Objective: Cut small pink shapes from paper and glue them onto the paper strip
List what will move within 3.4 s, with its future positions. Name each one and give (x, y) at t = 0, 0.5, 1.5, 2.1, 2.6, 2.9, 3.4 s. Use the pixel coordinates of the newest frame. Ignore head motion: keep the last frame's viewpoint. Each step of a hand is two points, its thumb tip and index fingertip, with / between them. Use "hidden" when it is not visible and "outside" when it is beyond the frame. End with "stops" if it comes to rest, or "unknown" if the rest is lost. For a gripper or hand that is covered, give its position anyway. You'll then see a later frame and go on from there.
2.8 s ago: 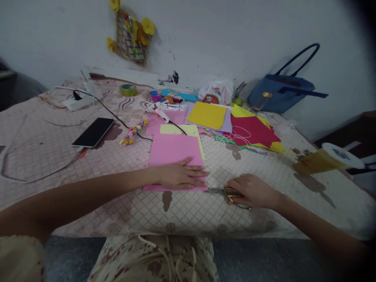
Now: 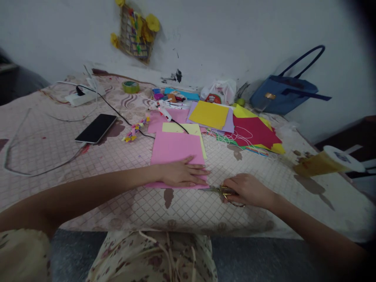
gold-handled scissors: (223, 192) (223, 192) (221, 192) (218, 192) (216, 192) stops
right hand: (225, 199)/(227, 191) (224, 198)/(227, 190) (222, 199)/(226, 191) (219, 199)/(223, 192) (218, 199)/(221, 191) (216, 199)/(220, 191) (215, 199)/(218, 190)

